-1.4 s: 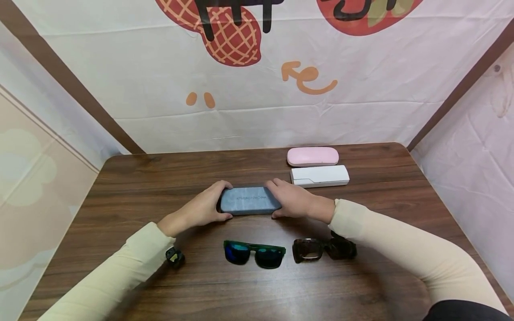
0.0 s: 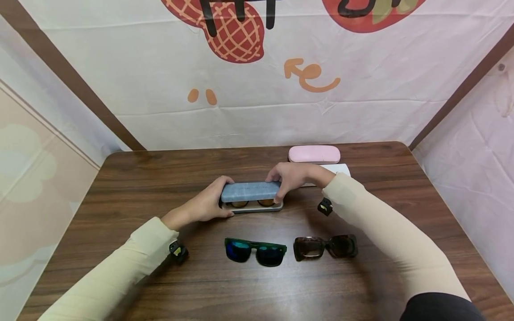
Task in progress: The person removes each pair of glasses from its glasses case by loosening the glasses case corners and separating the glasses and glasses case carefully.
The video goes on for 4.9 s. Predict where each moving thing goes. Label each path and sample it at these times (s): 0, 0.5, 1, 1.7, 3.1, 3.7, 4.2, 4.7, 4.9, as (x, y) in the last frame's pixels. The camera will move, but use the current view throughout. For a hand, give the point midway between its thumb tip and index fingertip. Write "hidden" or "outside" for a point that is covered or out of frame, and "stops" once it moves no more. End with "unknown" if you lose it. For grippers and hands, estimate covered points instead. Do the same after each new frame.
right hand: (259, 191) (260, 182) (260, 182) (258, 178) (243, 190) (239, 204) (233, 206) (233, 204) (237, 202)

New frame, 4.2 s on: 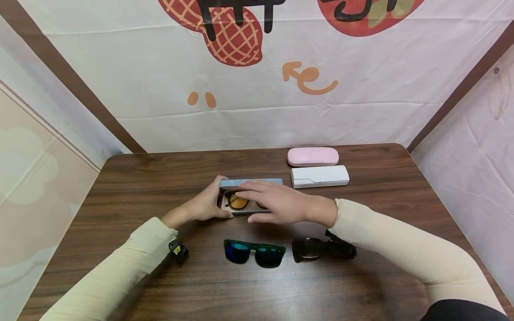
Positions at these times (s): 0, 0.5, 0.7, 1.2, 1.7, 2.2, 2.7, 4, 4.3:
right hand: (232, 207) (232, 205) (236, 203) (237, 204) (239, 206) stops

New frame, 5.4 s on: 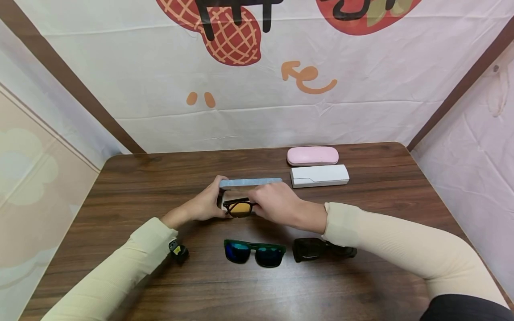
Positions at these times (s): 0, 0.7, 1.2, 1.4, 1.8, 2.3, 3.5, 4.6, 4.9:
amber-lens round glasses: (251, 208) (259, 214) (264, 222) (270, 223) (280, 224) (293, 225) (336, 224) (379, 237) (385, 238)
right hand: (247, 206) (256, 213) (260, 220) (265, 221) (276, 222) (289, 223) (332, 221) (373, 235) (377, 237)

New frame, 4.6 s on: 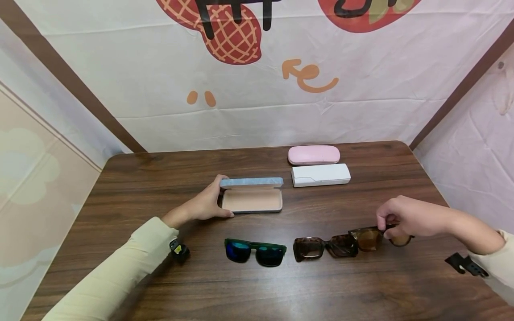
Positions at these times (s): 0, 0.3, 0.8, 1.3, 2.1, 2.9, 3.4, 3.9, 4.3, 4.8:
amber-lens round glasses: (381, 237) (386, 238) (390, 242) (391, 243) (388, 241) stops
right hand: (374, 235) (379, 237) (383, 240) (383, 241) (380, 241) (379, 240) (377, 239) (371, 232) (363, 213) (358, 199)

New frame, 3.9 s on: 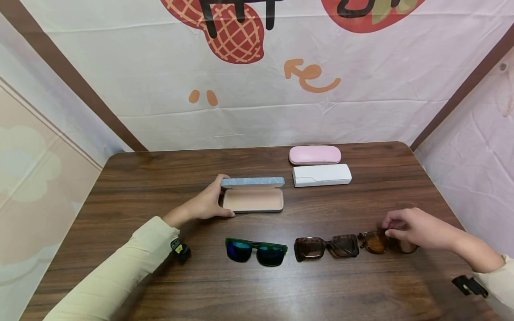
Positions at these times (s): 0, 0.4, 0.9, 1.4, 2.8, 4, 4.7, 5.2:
right hand: (372, 232) (364, 214) (360, 199) (349, 195) (324, 186) unknown

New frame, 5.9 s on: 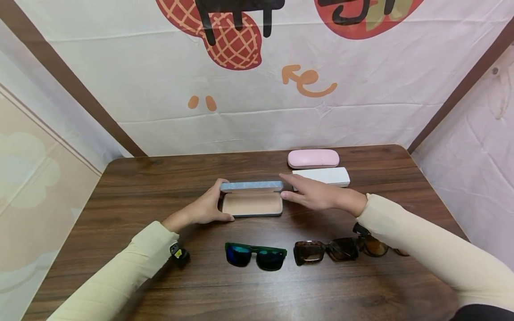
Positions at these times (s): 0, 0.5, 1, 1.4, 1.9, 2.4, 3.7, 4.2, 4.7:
right hand: (269, 184) (265, 178) (264, 176) (259, 179) (257, 183) (256, 185) (255, 187) (256, 188) (255, 192)

